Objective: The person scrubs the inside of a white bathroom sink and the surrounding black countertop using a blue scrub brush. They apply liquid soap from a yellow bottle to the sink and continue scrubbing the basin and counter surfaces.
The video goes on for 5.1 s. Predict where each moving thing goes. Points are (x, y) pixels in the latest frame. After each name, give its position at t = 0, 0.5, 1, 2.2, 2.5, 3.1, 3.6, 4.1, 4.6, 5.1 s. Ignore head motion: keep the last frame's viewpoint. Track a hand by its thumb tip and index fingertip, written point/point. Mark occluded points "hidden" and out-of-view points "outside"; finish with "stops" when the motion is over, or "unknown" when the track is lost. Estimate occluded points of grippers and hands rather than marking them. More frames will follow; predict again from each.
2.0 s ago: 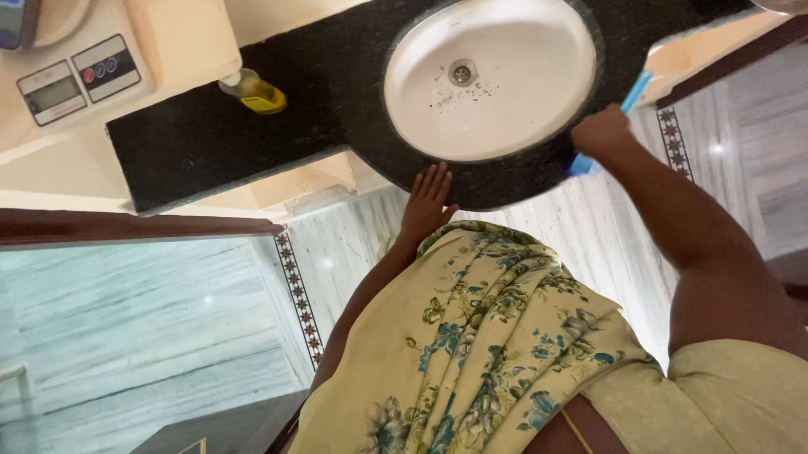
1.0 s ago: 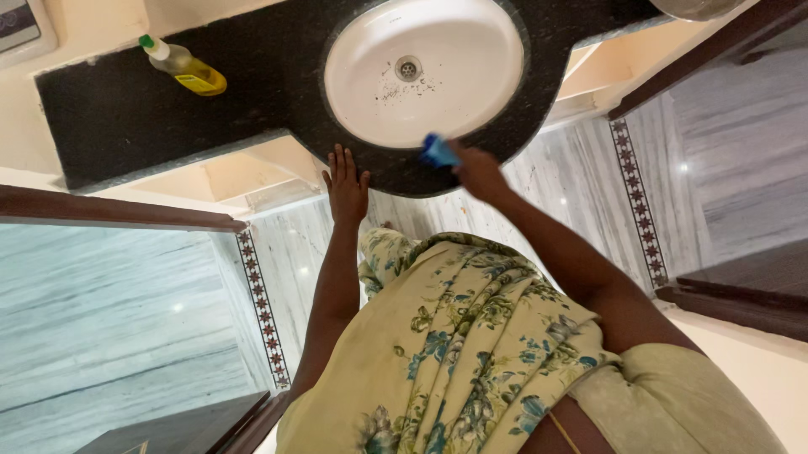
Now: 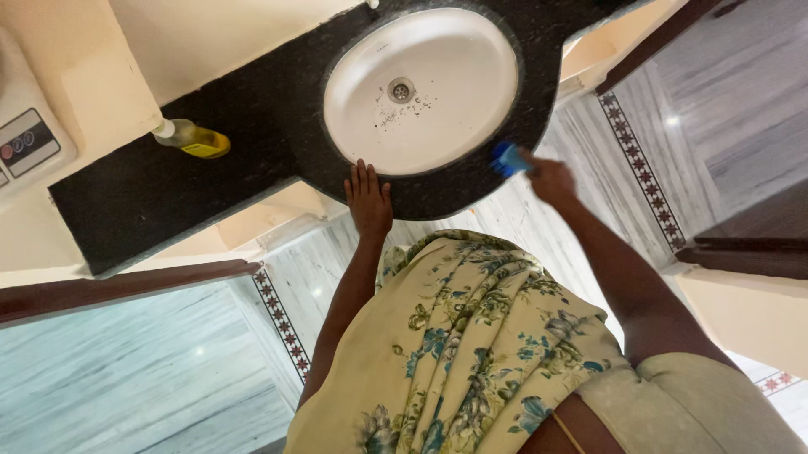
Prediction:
blue scrub brush: (526, 166) (406, 193) (580, 132) (531, 173) (531, 174) (533, 140) (528, 175) (546, 134) (586, 81) (565, 109)
left hand: (386, 183)/(370, 165) (375, 183)/(365, 165) (440, 184)/(426, 159) (477, 192)/(462, 161) (476, 194)/(472, 165) (479, 194)/(474, 166) (477, 193)/(467, 166) stops
right hand: (527, 174)/(520, 153) (407, 201)/(394, 177) (567, 130)/(568, 103) (514, 180)/(492, 161) (509, 185)/(488, 167) (517, 146)/(509, 115) (507, 191)/(486, 162) (519, 142)/(500, 115) (556, 84)/(532, 63) (545, 107)/(521, 88)

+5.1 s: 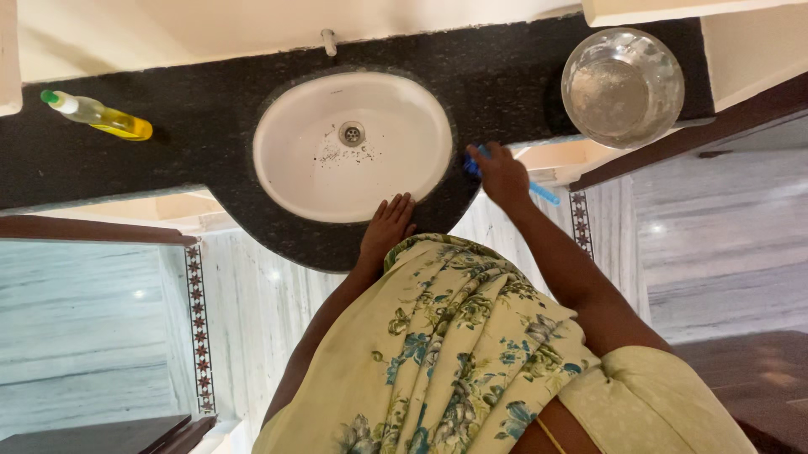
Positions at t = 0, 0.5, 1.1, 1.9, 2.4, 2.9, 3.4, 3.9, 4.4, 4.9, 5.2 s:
blue scrub brush: (504, 175) (468, 212) (387, 211) (470, 211) (362, 178) (423, 114) (532, 171) (405, 218) (369, 132) (503, 129) (513, 183)
left hand: (414, 226)/(410, 200) (388, 216)/(379, 192) (338, 211)/(320, 188) (323, 192)/(307, 171) (330, 199)/(311, 176) (328, 200)/(310, 178) (321, 198)/(303, 178) (323, 197)/(306, 174) (316, 199)/(299, 176) stops
right hand: (487, 168)/(470, 146) (449, 218)/(427, 195) (374, 215)/(355, 193) (448, 224)/(429, 213) (342, 187)/(334, 170) (401, 113)/(404, 93) (512, 160)/(515, 156) (382, 233)/(383, 216) (347, 129)/(353, 112) (479, 117)/(492, 105) (490, 174)/(491, 172)

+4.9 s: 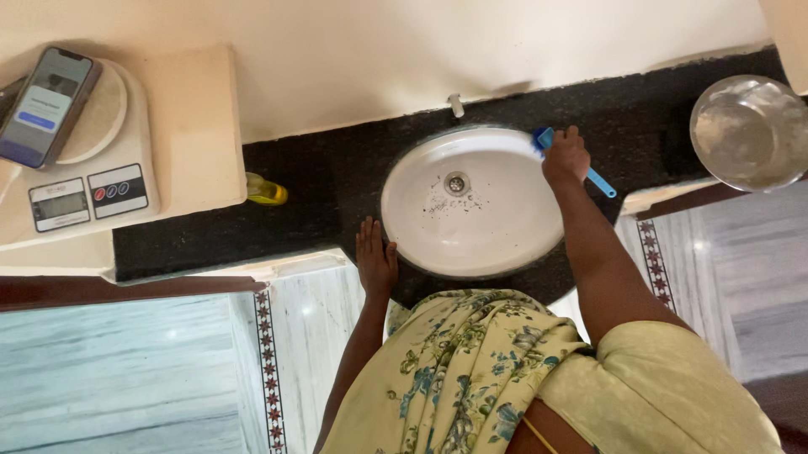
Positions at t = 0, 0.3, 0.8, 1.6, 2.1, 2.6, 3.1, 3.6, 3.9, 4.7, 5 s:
blue scrub brush: (572, 161) (588, 214) (429, 240) (552, 161) (481, 244) (476, 239) (476, 146) (551, 186) (440, 232) (462, 179) (450, 236)
right hand: (545, 151)/(559, 139) (563, 206)/(563, 205) (415, 247)/(418, 229) (531, 150)/(547, 135) (461, 251)/(468, 240) (457, 246)/(470, 249) (456, 160)/(458, 156) (536, 199)/(540, 195) (427, 234)/(437, 229) (455, 166)/(466, 157) (438, 236)/(434, 225)

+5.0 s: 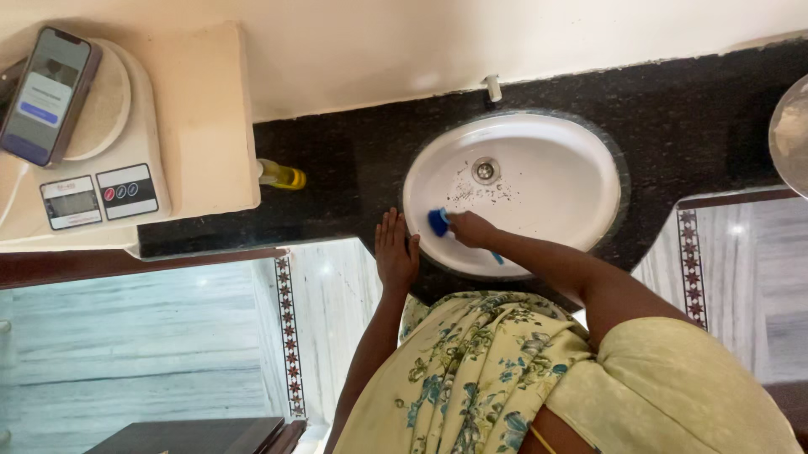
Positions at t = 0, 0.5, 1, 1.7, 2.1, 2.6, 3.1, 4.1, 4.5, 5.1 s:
blue scrub brush: (462, 232) (523, 197) (514, 192) (477, 215) (510, 195) (537, 186) (459, 228) (506, 198) (495, 220) (496, 215)
right hand: (450, 231)/(447, 219) (518, 188)/(533, 179) (516, 189)/(520, 173) (477, 217)/(466, 195) (509, 196)/(507, 175) (535, 184)/(530, 170) (463, 231)/(454, 214) (505, 197)/(500, 187) (499, 219)/(477, 211) (494, 217)/(484, 215)

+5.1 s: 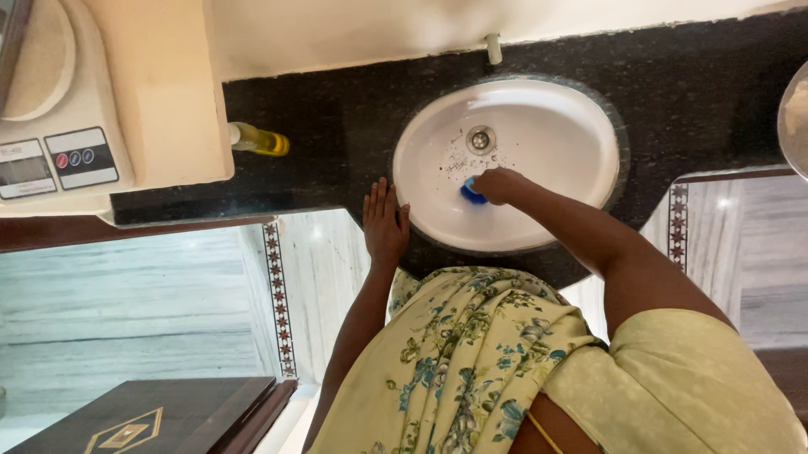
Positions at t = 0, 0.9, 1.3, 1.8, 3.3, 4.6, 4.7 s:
blue scrub brush: (489, 189) (519, 145) (500, 192) (517, 191) (521, 183) stops
yellow liquid soap bottle: (259, 140) (259, 140) (259, 140) (246, 143) (401, 148) (413, 150) (415, 145)
left hand: (405, 204)/(391, 186) (404, 204)/(392, 185) (404, 198)/(383, 171) (254, 125)/(197, 132) (406, 144)/(414, 120) (425, 142)/(428, 126) (419, 143)/(427, 122)
right hand: (487, 192)/(476, 189) (507, 139)/(519, 123) (504, 200)/(475, 191) (526, 201)/(494, 184) (519, 186)/(513, 162) (520, 182)/(517, 157) (521, 182)/(518, 157)

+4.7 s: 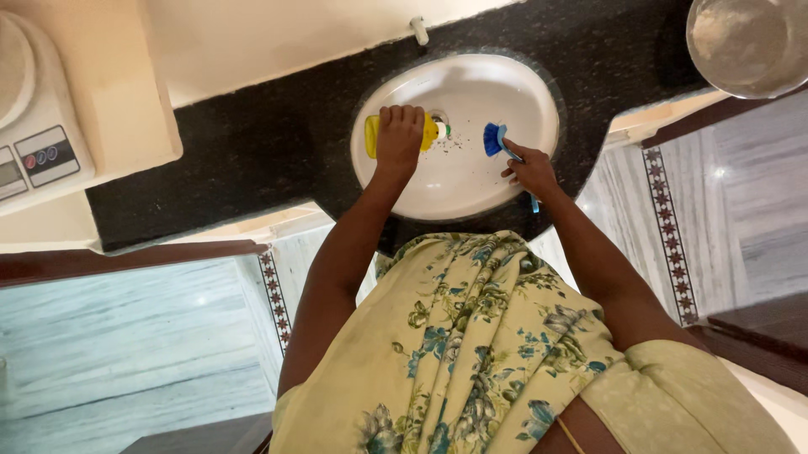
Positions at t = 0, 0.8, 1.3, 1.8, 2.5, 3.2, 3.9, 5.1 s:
blue scrub brush: (514, 158) (526, 145) (439, 177) (523, 143) (450, 142) (464, 164) (516, 150) (475, 116)
yellow liquid soap bottle: (403, 134) (366, 141) (312, 151) (317, 146) stops
left hand: (407, 134)/(413, 113) (376, 160)/(353, 122) (337, 148)/(290, 139) (344, 145)/(292, 143) (423, 197)/(409, 187) (418, 194)/(407, 188) (413, 188)/(403, 187) (413, 184)/(405, 183)
right hand: (510, 161)/(504, 138) (527, 144)/(517, 128) (446, 185)/(429, 168) (518, 143)/(514, 128) (447, 146)/(441, 126) (468, 170)/(455, 153) (508, 150)/(507, 122) (469, 120)/(470, 98)

